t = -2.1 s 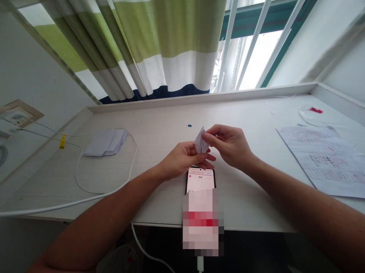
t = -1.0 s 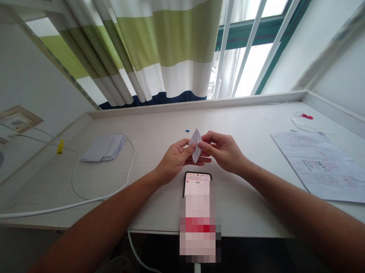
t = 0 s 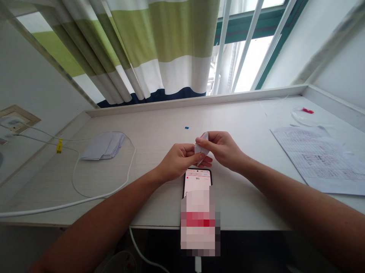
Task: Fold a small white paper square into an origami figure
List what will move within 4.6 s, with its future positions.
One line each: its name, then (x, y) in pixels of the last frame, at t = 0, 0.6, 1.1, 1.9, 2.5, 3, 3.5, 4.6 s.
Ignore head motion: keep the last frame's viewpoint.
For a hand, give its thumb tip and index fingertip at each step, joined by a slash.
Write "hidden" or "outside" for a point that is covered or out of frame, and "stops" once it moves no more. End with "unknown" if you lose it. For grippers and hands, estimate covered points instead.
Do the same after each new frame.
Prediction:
left hand: (209, 155)/(209, 155) (209, 150)/(205, 157) (207, 148)/(204, 160) (205, 147)/(206, 155) (204, 149)/(201, 155) (197, 153)/(198, 148) (196, 151)/(198, 152) (194, 151)/(197, 154)
right hand: (195, 139)/(202, 150) (202, 128)/(205, 148) (195, 141)/(200, 148) (198, 136)/(205, 147) (196, 139)/(200, 147) (201, 146)/(207, 146) (202, 148)/(197, 148) (201, 151)/(197, 155)

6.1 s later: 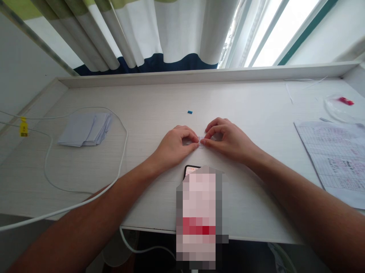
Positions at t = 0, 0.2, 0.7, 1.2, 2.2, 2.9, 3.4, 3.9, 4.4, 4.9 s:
left hand: (198, 143)/(199, 144) (197, 142)/(200, 144) (197, 143)/(200, 144) (199, 145)/(199, 146) (197, 142)/(201, 144) (196, 142)/(198, 133) (197, 140)/(202, 135) (195, 137)/(197, 137) (198, 144)/(202, 145) (196, 147)/(200, 145)
right hand: (202, 140)/(205, 143) (201, 140)/(205, 143) (204, 139)/(205, 139) (205, 143)/(206, 146) (206, 142)/(208, 147) (206, 141)/(211, 141) (208, 140)/(203, 136) (212, 143)/(207, 146) (210, 148)/(205, 150) (206, 148)/(202, 151)

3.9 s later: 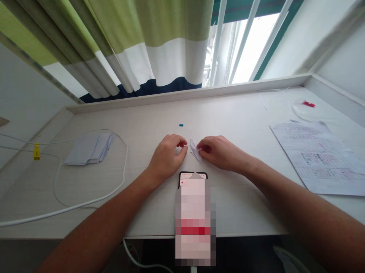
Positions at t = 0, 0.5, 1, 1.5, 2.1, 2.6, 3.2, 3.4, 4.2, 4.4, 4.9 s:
left hand: (186, 146)/(188, 146) (189, 152)/(193, 153) (188, 155)/(192, 153) (189, 155)/(191, 155) (188, 153)/(190, 153) (189, 152)/(194, 152) (189, 151)/(193, 151) (189, 151)/(193, 152) (187, 151)/(191, 144) (189, 151)/(190, 142) (188, 152)/(187, 153)
right hand: (201, 150)/(198, 153) (200, 154)/(196, 157) (196, 155)/(194, 158) (192, 156)/(191, 158) (194, 151)/(197, 154) (195, 150)/(198, 153) (197, 150)/(199, 153) (197, 150)/(198, 152) (197, 148)/(191, 144) (195, 149)/(190, 148) (193, 150)/(194, 150)

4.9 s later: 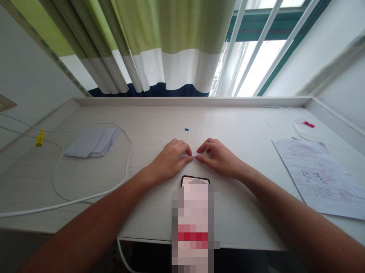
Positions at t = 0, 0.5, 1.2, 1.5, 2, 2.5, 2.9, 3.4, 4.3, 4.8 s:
left hand: (192, 157)/(191, 157) (196, 161)/(197, 154) (194, 154)/(193, 151) (193, 153)/(194, 157) (194, 162)/(194, 163) (193, 158)/(194, 160) (193, 158)/(193, 157) (188, 150)/(189, 153) (192, 159)/(197, 157) (195, 160)/(195, 161)
right hand: (197, 156)/(197, 155) (196, 160)/(194, 156) (197, 154)/(198, 157) (199, 155)/(198, 159) (196, 163)/(193, 164) (198, 156)/(197, 161) (198, 156)/(198, 160) (203, 155)/(196, 157) (198, 160)/(195, 160) (198, 158)/(196, 163)

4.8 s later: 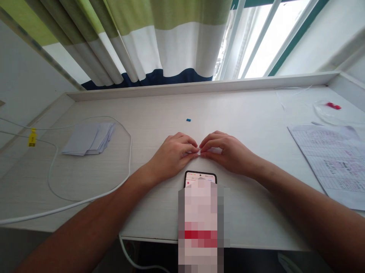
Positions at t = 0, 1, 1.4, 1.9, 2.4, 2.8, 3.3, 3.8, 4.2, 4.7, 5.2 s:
small white folded origami paper: (199, 152) (195, 148) (196, 147) (198, 147) (204, 140) (207, 135) (204, 134) stops
left hand: (199, 153)/(200, 154) (196, 149)/(199, 143) (196, 149)/(198, 141) (198, 150)/(200, 148) (203, 142)/(196, 137) (203, 140)/(198, 137) (202, 142)/(201, 140) (203, 146)/(204, 141) (203, 144)/(203, 140) (203, 143)/(201, 142) (204, 143)/(200, 140)
right hand: (202, 151)/(200, 156) (200, 148)/(203, 148) (201, 148)/(200, 143) (201, 150)/(198, 150) (202, 143)/(202, 131) (201, 146)/(199, 142) (202, 149)/(204, 139) (203, 143)/(204, 142) (201, 145)/(201, 144) (203, 140)/(202, 144) (202, 140)/(199, 140)

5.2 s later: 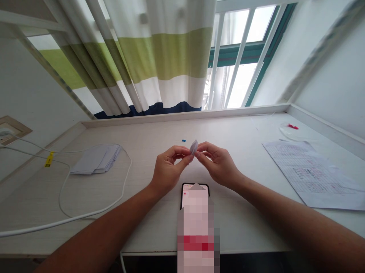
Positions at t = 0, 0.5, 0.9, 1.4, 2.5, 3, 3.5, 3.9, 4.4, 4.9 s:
left hand: (194, 156)/(192, 154) (192, 154)/(192, 154) (192, 154)/(193, 153) (192, 155)/(193, 154) (191, 153)/(189, 146) (192, 154)/(192, 151) (194, 156)/(193, 154) (193, 156)/(193, 156) (194, 155)/(187, 149) (194, 154)/(190, 151)

